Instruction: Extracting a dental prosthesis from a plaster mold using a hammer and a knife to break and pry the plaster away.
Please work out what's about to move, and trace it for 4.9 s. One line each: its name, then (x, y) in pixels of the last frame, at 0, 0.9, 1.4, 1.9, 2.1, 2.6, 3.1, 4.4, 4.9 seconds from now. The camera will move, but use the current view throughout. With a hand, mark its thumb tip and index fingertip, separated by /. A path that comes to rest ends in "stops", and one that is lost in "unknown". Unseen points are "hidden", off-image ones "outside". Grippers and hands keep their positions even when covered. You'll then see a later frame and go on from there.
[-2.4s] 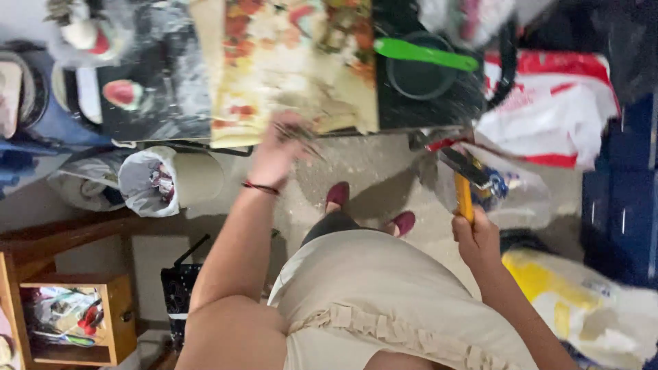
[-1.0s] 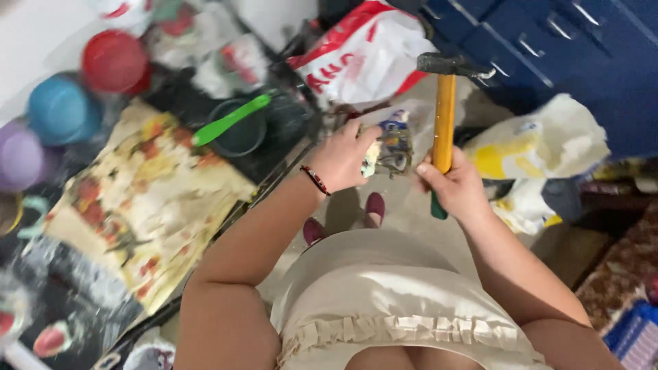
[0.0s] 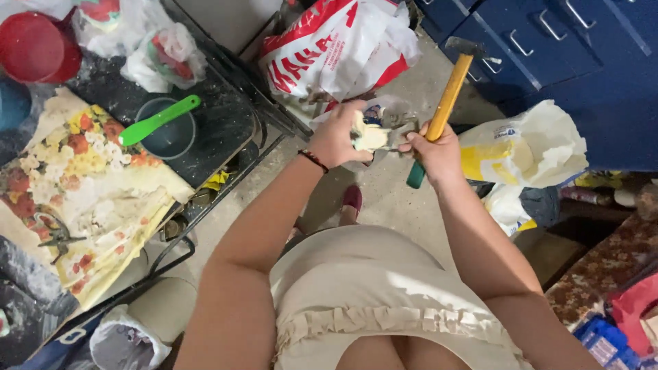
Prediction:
hammer with yellow and green handle: (444, 111) (364, 106) (369, 118) (418, 157) (406, 161) (400, 157) (380, 141) (212, 195) (138, 165)
metal dental articulator frame: (393, 138) (333, 163) (325, 160) (363, 164) (370, 168) (367, 136) (356, 138) (175, 286) (52, 298)
dental cast with pink denture: (362, 132) (74, 308) (39, 330) (1, 355) stops
left hand: (370, 156)/(363, 104) (76, 322)/(59, 321) (7, 345)/(6, 348) (291, 222)/(279, 188) (376, 192)/(356, 131) (366, 145)/(363, 128) (356, 145)/(354, 130) (122, 293)/(157, 276) (36, 325)/(32, 321)
right hand: (407, 133)/(419, 132) (329, 160)/(337, 154) (329, 157)/(337, 152) (383, 173)/(388, 172) (388, 171)/(388, 168) (399, 158)/(401, 156) (380, 144)/(381, 150) (210, 218)/(189, 201) (67, 285)/(53, 259)

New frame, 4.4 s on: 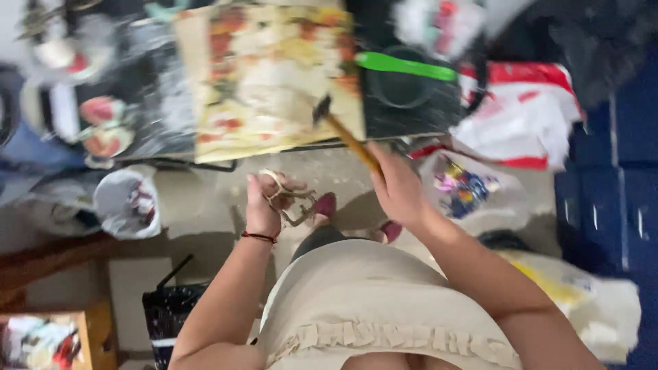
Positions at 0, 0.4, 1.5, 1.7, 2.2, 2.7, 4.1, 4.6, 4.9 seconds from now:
hammer with yellow and green handle: (358, 149) (327, 80) (327, 80) (327, 80) (327, 80) (327, 80) hidden hidden hidden
metal articulator upper arm: (226, 89) (226, 89) (377, 141) (403, 160) (461, 209) outside outside stops
metal dental articulator frame: (288, 198) (205, 136) (367, 197) (386, 213) (442, 255) outside outside stops
left hand: (254, 172)/(287, 181) (206, 148)/(200, 141) (399, 139)/(406, 125) (429, 166)/(440, 158) (478, 217)/(495, 220) (530, 273)/(553, 267) outside outside outside
right hand: (377, 171)/(373, 145) (249, 136)/(249, 106) (443, 174)/(394, 163) (462, 195)/(421, 165) (504, 221)/(442, 229) outside outside outside outside

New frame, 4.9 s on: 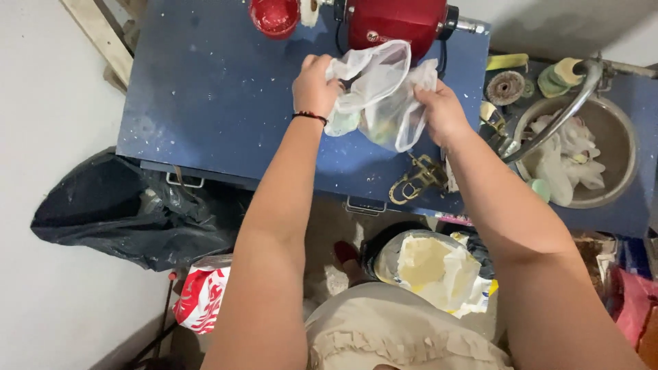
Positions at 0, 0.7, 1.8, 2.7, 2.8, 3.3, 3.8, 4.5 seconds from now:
open white plastic bags with dental models: (365, 84) (300, 185) outside outside outside outside outside outside
crumpled plastic bag with dental model: (403, 111) (392, 122) outside outside outside outside outside outside
left hand: (331, 77)/(331, 67) (259, 201)/(248, 180) outside outside outside outside outside outside
right hand: (416, 87)/(411, 82) (397, 114)/(392, 93) outside outside outside outside outside outside

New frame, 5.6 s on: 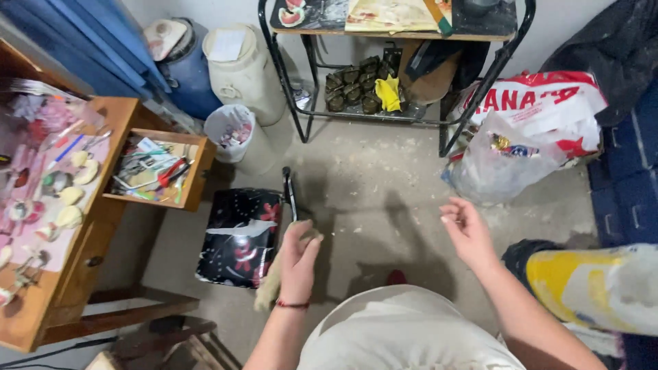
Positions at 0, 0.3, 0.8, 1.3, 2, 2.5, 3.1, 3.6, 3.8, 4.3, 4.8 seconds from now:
left hand: (314, 242)/(305, 224) (364, 178)/(357, 161) (334, 85)/(331, 76) (308, 68)/(308, 66) (287, 239)/(281, 239) outside outside outside outside outside outside
right hand: (445, 217)/(449, 200) (486, 166)/(491, 150) (443, 63)/(447, 49) (376, 31)/(371, 28) (255, 156)/(272, 159) outside outside outside outside unknown

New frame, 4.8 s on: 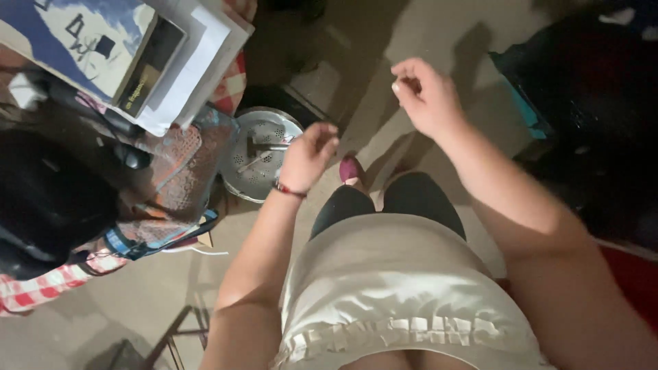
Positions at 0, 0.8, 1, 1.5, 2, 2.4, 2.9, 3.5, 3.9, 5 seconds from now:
brass dental flask in clamp: hidden (306, 42) (310, 43) (333, 60) (351, 232) outside outside outside outside outside
brass dental flask in clamp: hidden hidden hidden (364, 6) (412, 141) (233, 345) outside outside outside outside
left hand: (335, 141)/(335, 133) (312, 32)/(303, 48) (301, 31)/(302, 40) (338, 58)/(341, 63) (355, 260)/(357, 258) outside outside outside outside outside
right hand: (400, 85)/(395, 74) (349, 14)/(356, 15) unknown

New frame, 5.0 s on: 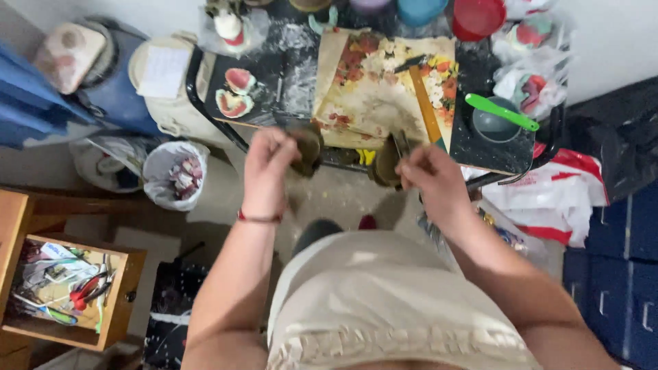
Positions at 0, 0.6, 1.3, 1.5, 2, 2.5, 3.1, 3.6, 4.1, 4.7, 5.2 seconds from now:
hammer with yellow and green handle: (426, 107) (426, 107) (425, 93) (428, 95) (447, 76) (438, 113) (431, 106) (440, 70) outside stops
brass dental flask in clamp: (301, 149) (308, 59) stops
brass dental flask in clamp: (394, 161) (355, 57) (401, 68) (394, 72) (394, 70) (398, 73) (396, 72) (396, 71) (397, 90) (403, 94) (404, 100)
left hand: (290, 145)/(286, 145) (308, 22)/(306, 26) (404, 76)/(411, 44) (398, 79)/(410, 48) (404, 75)/(395, 47) (409, 66)/(405, 50) (408, 65)/(406, 49) (406, 65)/(404, 55) (398, 64)/(406, 64) (403, 103)/(407, 81) (408, 107)/(409, 92)
right hand: (408, 169)/(411, 167) (377, 69)/(383, 68) (434, 125)/(440, 118) (433, 130)/(444, 116) (442, 133)/(445, 125) (450, 154)/(440, 176) (422, 167)/(421, 180) (432, 151)/(442, 148) (401, 101)/(411, 117) (426, 81)/(421, 74) (426, 74)/(422, 84)

